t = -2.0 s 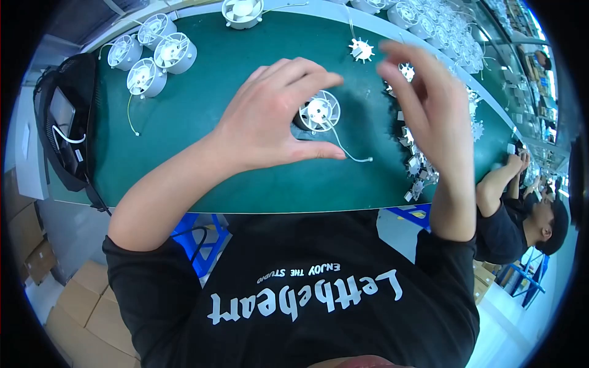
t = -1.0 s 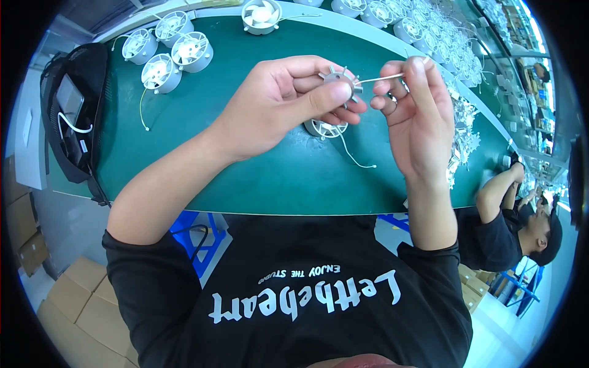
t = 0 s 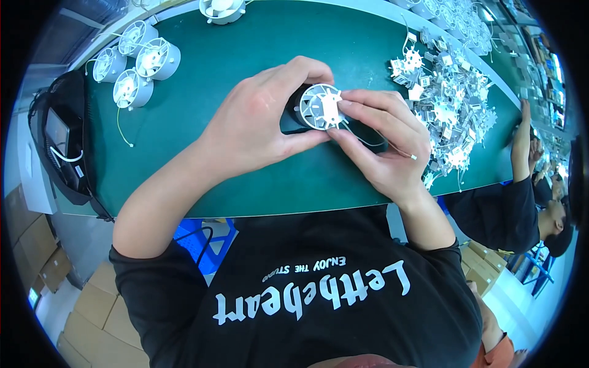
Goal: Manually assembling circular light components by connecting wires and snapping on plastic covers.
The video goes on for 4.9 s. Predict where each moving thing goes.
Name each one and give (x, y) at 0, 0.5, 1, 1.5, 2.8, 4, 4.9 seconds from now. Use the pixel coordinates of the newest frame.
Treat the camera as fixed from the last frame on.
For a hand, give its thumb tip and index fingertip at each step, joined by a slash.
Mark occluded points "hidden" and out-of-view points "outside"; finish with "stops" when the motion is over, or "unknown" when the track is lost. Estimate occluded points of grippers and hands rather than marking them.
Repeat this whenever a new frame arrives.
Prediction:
white round fan housing with wire: (319, 107) (322, 113) (323, 111) (321, 110) (301, 73) hidden hidden
spiked silver LED plate with wire: (331, 109) (331, 112) (331, 108) (324, 107) (306, 80) hidden hidden
left hand: (324, 137)/(330, 81) (316, 135)/(314, 99) (321, 136)/(318, 97) (324, 136)/(321, 95) (297, 79)/(299, 52) (332, 130)/(335, 125) (327, 136)/(332, 73)
right hand: (338, 130)/(339, 104) (342, 132)/(340, 106) (346, 129)/(344, 103) (330, 138)/(326, 113) (322, 83)/(308, 47) outside (359, 128)/(341, 79)

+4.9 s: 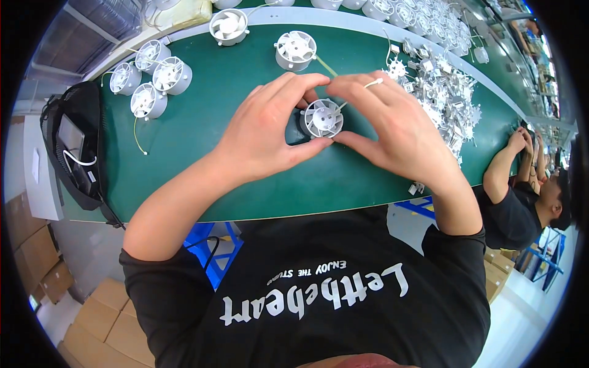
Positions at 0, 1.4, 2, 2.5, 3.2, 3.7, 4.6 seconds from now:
white round fan housing with wire: (323, 119) (325, 143) (325, 143) (324, 150) (324, 150) (324, 150) (330, 141)
spiked silver LED plate with wire: hidden hidden (408, 62) (356, 33) (321, 139) (325, 147) (336, 139)
left hand: (324, 143)/(324, 86) (320, 164)/(343, 151) (319, 165)/(345, 145) (323, 131)/(316, 75) (317, 115)/(350, 119) (329, 169)/(347, 93) (329, 158)/(346, 102)
right hand: (352, 134)/(332, 90) (420, 77)/(429, 64) (469, 57)/(459, 48) (463, 50)/(437, 37) (445, 165)/(428, 156) (335, 173)/(336, 133) (337, 161)/(343, 136)

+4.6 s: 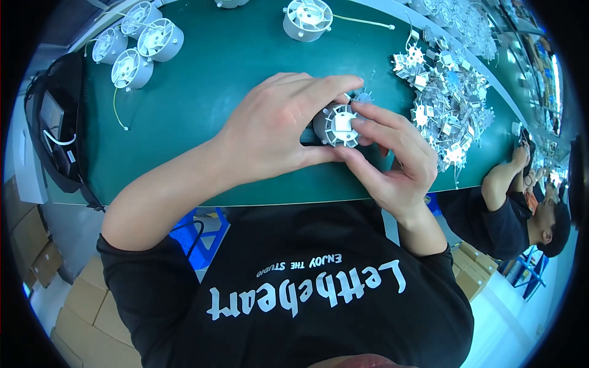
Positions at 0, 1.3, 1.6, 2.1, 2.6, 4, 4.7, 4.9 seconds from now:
white round fan housing with wire: (338, 126) (335, 126) (336, 124) (320, 72) outside hidden hidden hidden
spiked silver LED plate with wire: (343, 123) (339, 126) (337, 122) (313, 87) outside hidden hidden hidden
white round fan housing with wire: (307, 18) (307, 18) (307, 18) (307, 18) (307, 18) (316, 84) (309, 89) (312, 92)
spiked silver LED plate with wire: hidden hidden hidden hidden hidden (418, 54) (418, 54) (405, 62)
left hand: (333, 144)/(360, 83) (329, 145)/(334, 113) (330, 142)/(336, 112) (314, 114)/(310, 45) (311, 52)/outside (324, 121)/(336, 66) (321, 115)/(316, 72) (324, 118)/(321, 75)
right hand: (342, 148)/(353, 122) (346, 151)/(346, 131) (364, 137)/(366, 117) (337, 101)/(318, 36) unknown

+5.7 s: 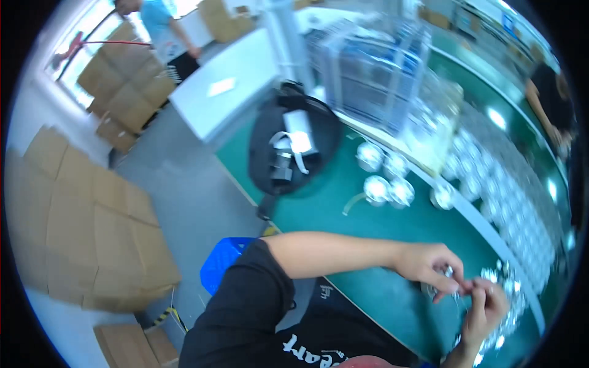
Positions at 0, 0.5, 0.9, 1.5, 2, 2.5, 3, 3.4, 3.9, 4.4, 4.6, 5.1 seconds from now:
white round fan housing with wire: (431, 287) (431, 287) (431, 287) (434, 280) (433, 281) (432, 280) (442, 288) (433, 286) (432, 284) (430, 282) (433, 281) (444, 265)
spiked silver LED plate with wire: (451, 281) (460, 276) (448, 276) (438, 280) (437, 280) (438, 279) (446, 286) (437, 286) (436, 284) (436, 282) (436, 286) (444, 272)
left hand: (450, 293)/(455, 289) (460, 269)/(461, 265) (450, 276)/(455, 263) (427, 296)/(452, 268) (425, 293)/(438, 273) (427, 293)/(438, 273) (433, 300)/(443, 277) (424, 296)/(438, 277) (422, 295)/(436, 276) (422, 295)/(437, 277) (420, 295)/(441, 278) (434, 276)/(445, 248)
right hand: (473, 291)/(475, 281) (489, 290)/(490, 276) (448, 283)/(460, 269) (434, 293)/(444, 281) (431, 298)/(440, 283) (433, 297)/(440, 283) (441, 300)/(447, 289) (430, 301)/(435, 291) (442, 296)/(448, 288) (440, 295)/(447, 287) (439, 292)/(449, 273) (444, 283)/(456, 257)

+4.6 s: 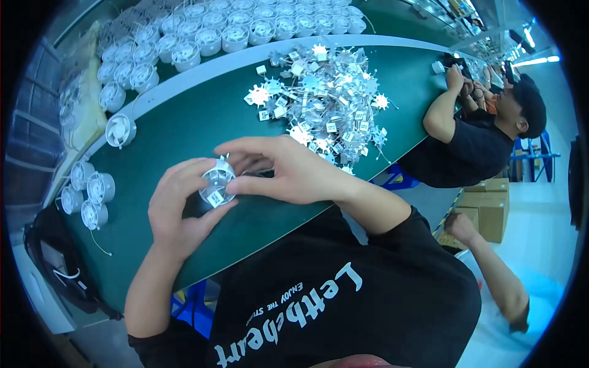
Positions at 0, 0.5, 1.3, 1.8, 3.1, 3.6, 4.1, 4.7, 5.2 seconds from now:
white round fan housing with wire: (217, 182) (202, 162) hidden hidden hidden hidden hidden hidden hidden
spiked silver LED plate with wire: (216, 190) (201, 173) hidden hidden hidden hidden hidden hidden hidden
white round fan housing with wire: (120, 130) (120, 130) (120, 130) (120, 130) (120, 130) (120, 130) (127, 128) (180, 189) (198, 167)
blue plastic stool: (195, 308) (195, 308) (195, 308) (215, 315) hidden hidden hidden hidden hidden
left hand: (232, 201)/(212, 175) (207, 182)/(192, 142) (119, 352)/(119, 358) (196, 318)/(177, 321) (213, 346)/(215, 342) (178, 180)/(165, 154) (132, 134)/(120, 105) (166, 191)/(172, 162) (212, 199)/(193, 166)
right hand: (235, 182)/(220, 155) (220, 176)/(197, 142) outside (162, 76)/(142, 15) (271, 100)/(251, 72) (258, 175)/(235, 165) (245, 170)/(239, 154) (206, 203)/(188, 161) (237, 171)/(235, 166)

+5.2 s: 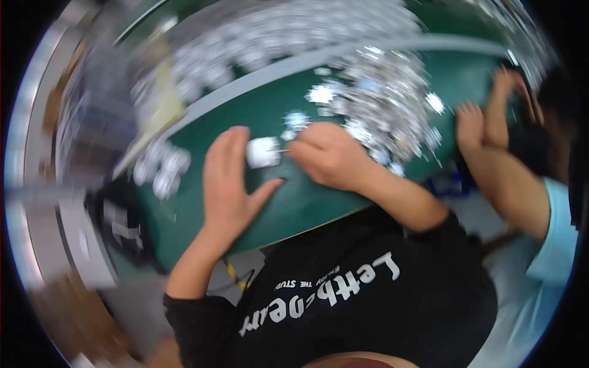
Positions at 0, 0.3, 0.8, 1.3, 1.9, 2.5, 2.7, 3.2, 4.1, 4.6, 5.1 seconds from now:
white round fan housing with wire: (263, 153) (261, 152) (270, 178) (263, 155) (242, 152) (248, 201) (251, 200) (234, 212) (204, 217) stops
spiked silver LED plate with wire: (296, 121) (296, 121) (296, 121) (296, 121) (296, 121) (296, 121) (296, 121) (296, 121) (208, 196) (215, 205) (218, 198)
left hand: (273, 181)/(258, 152) (316, 248)/(313, 239) (330, 213)/(330, 206) (282, 209)/(281, 201) (249, 247)/(247, 224) (256, 211)/(246, 178) (254, 211)/(245, 185) (236, 222)/(236, 198) (190, 221)/(210, 175) (195, 219)/(202, 191) (217, 221)/(209, 192)
right hand: (298, 159)/(296, 154) (298, 165)/(295, 161) (303, 170)/(294, 162) (300, 159)/(294, 151) (268, 163)/(265, 157) (266, 191)/(269, 187) (267, 186)/(271, 184) (287, 137)/(278, 121) (226, 198)/(214, 193) (226, 207)/(216, 201) (228, 206)/(212, 196)

